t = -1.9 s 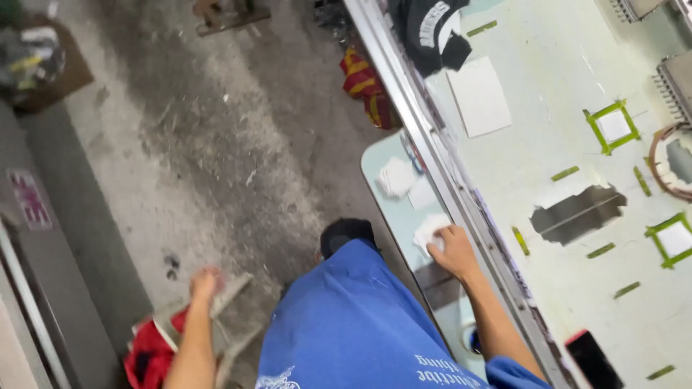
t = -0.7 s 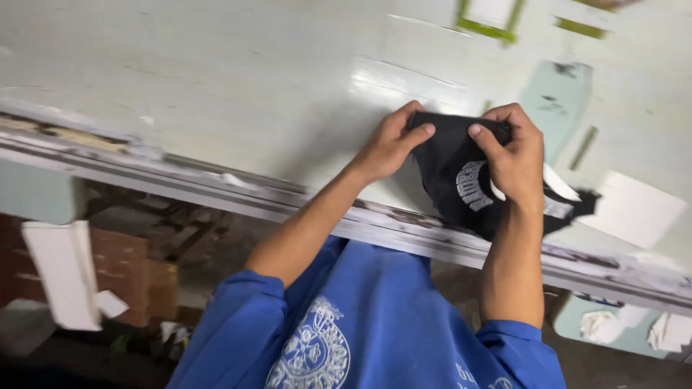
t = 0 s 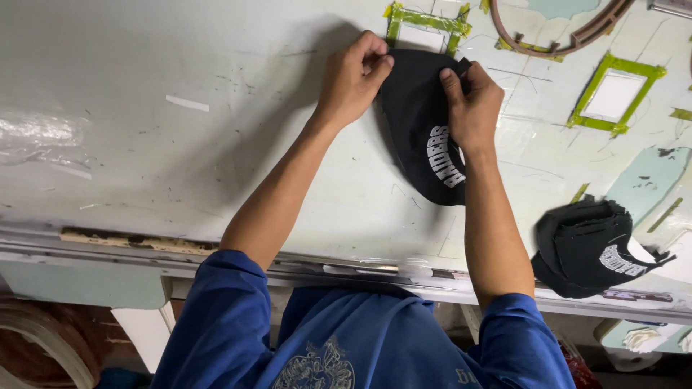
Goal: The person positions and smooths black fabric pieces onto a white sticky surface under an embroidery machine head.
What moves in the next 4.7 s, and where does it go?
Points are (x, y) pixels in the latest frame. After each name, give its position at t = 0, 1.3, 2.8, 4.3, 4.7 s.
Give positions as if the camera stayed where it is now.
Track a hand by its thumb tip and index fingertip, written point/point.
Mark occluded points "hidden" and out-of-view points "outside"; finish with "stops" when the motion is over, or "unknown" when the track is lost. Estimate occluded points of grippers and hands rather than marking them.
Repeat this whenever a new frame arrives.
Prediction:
black RAIDERS fabric piece: (424, 124) (432, 96) (434, 96) (441, 98) (442, 99)
left hand: (391, 59)/(383, 63) (397, 21)/(389, 32) (395, 22)/(388, 30) (412, 59)/(438, 28) (395, 51)/(438, 18)
right hand: (445, 68)/(468, 96) (457, 45)/(459, 63) (456, 43)/(461, 62) (463, 34)/(461, 52) (459, 32)/(477, 60)

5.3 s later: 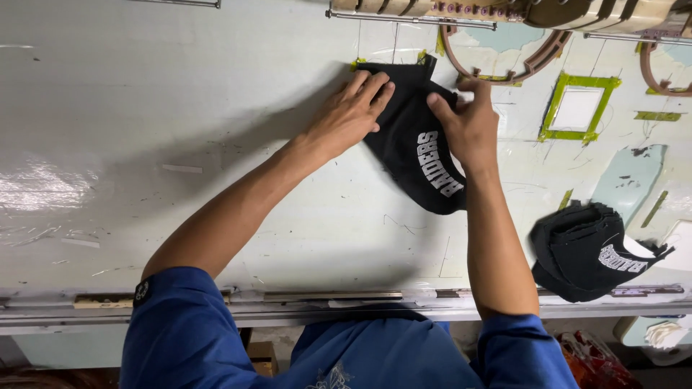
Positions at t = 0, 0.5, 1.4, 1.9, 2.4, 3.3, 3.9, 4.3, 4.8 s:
black RAIDERS fabric piece: (415, 135) (425, 146) (428, 150) (430, 148) (418, 150) (408, 140) (408, 146) (405, 140) (405, 135)
left hand: (372, 125)/(389, 82) (375, 133)/(386, 97) (415, 126)/(434, 87) (417, 147)/(434, 86) (399, 123)/(399, 64) (389, 136)/(379, 72) (385, 119)/(389, 82) (386, 122)/(386, 77) (375, 132)/(371, 73)
right hand: (433, 97)/(458, 89) (444, 138)/(487, 141) (449, 136)/(471, 143) (464, 157)/(472, 146) (402, 120)/(413, 65) (396, 136)/(424, 72) (398, 120)/(412, 74) (391, 119)/(402, 77) (394, 127)/(425, 68)

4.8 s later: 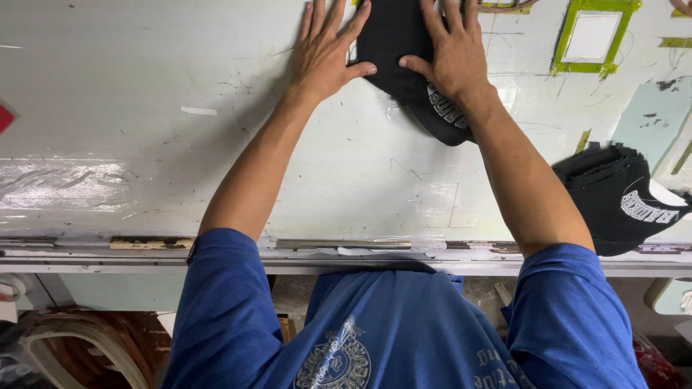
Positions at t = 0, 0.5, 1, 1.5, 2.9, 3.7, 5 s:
black RAIDERS fabric piece: (405, 67) (410, 70) (415, 71) (412, 75) (404, 82) (394, 64) (394, 64)
black RAIDERS fabric piece: hidden hidden hidden hidden hidden (625, 206) (605, 90)
left hand: (377, 68)/(369, 2) (372, 81)/(372, 3) (397, 96)/(389, 28) (387, 96)/(373, 34) (393, 74)/(383, 21) (590, 201)/(597, 183) (591, 21)/(583, 24)
right hand: (394, 59)/outside (403, 75)/outside (400, 78)/(436, 9) (427, 73)/(472, 22) (393, 81)/(421, 26) (602, 197)/(619, 191) (643, 38)/(662, 38)

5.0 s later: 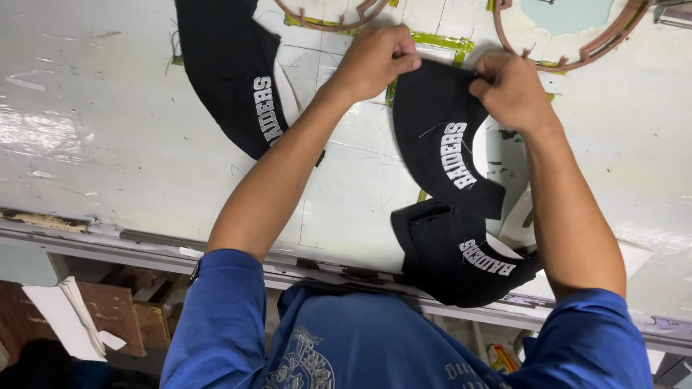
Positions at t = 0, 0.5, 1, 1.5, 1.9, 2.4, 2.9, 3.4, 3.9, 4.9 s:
black RAIDERS fabric piece: (438, 135) (439, 126) (436, 118) (439, 129) (435, 113) (434, 111) (436, 110) (436, 109) (434, 108) (450, 115)
left hand: (419, 61)/(409, 63) (408, 55)/(408, 52) (401, 34)/(388, 49) (407, 51)/(398, 60) (401, 29)/(392, 42) (403, 28)/(394, 41) (400, 26)/(392, 44) (400, 24)/(392, 44) (402, 26)/(392, 40) (446, 79)/(469, 40)
right hand: (480, 88)/(492, 92) (472, 60)/(484, 78) (473, 49)/(487, 68) (476, 68)/(486, 83) (472, 49)/(486, 72) (468, 48)/(482, 62) (469, 49)/(482, 64) (468, 46)/(482, 67) (467, 44)/(482, 64) (481, 97)/(491, 119)

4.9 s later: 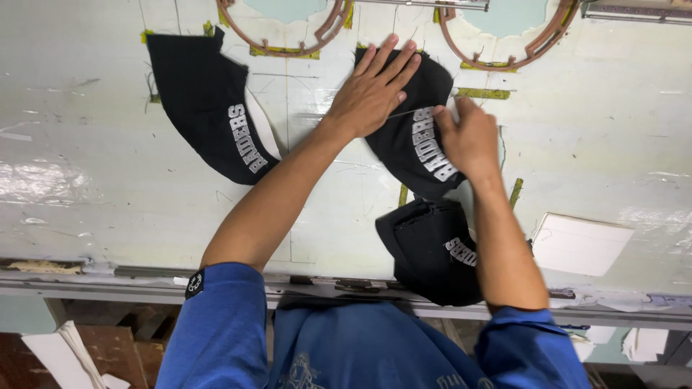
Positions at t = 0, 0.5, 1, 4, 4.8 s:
left hand: (405, 92)/(419, 56) (414, 108)/(424, 61) (395, 103)/(394, 50) (389, 114)/(390, 63) (420, 125)/(426, 64)
right hand: (438, 105)/(452, 124) (445, 115)/(469, 133) (401, 97)/(408, 50) (410, 90)/(446, 32) (449, 130)/(471, 115)

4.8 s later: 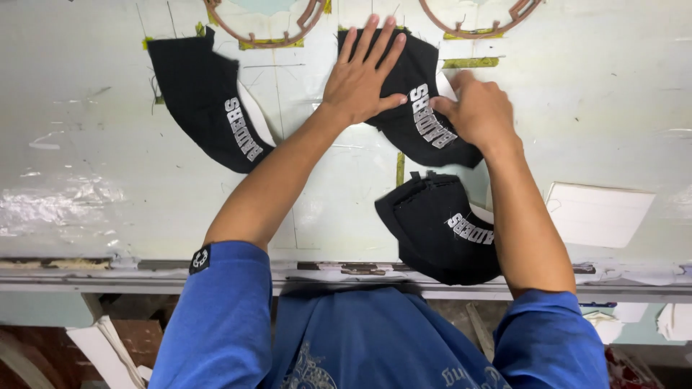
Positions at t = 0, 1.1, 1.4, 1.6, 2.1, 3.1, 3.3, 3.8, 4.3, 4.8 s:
black RAIDERS fabric piece: (411, 103) (389, 88) (396, 103) (397, 107) (435, 123) stops
stack of black RAIDERS fabric pieces: (438, 229) (438, 229) (438, 229) (438, 229) (447, 231) outside outside outside stops
left hand: (408, 94)/(408, 30) (368, 111)/(365, 39) (370, 122)/(370, 53) (367, 111)/(362, 76) (413, 220)/(397, 207) outside outside outside outside outside
right hand: (436, 96)/(460, 79) (381, 112)/(395, 81) (395, 114)/(412, 83) (445, 148)/(452, 132) (452, 244)/(478, 210) outside outside outside outside outside

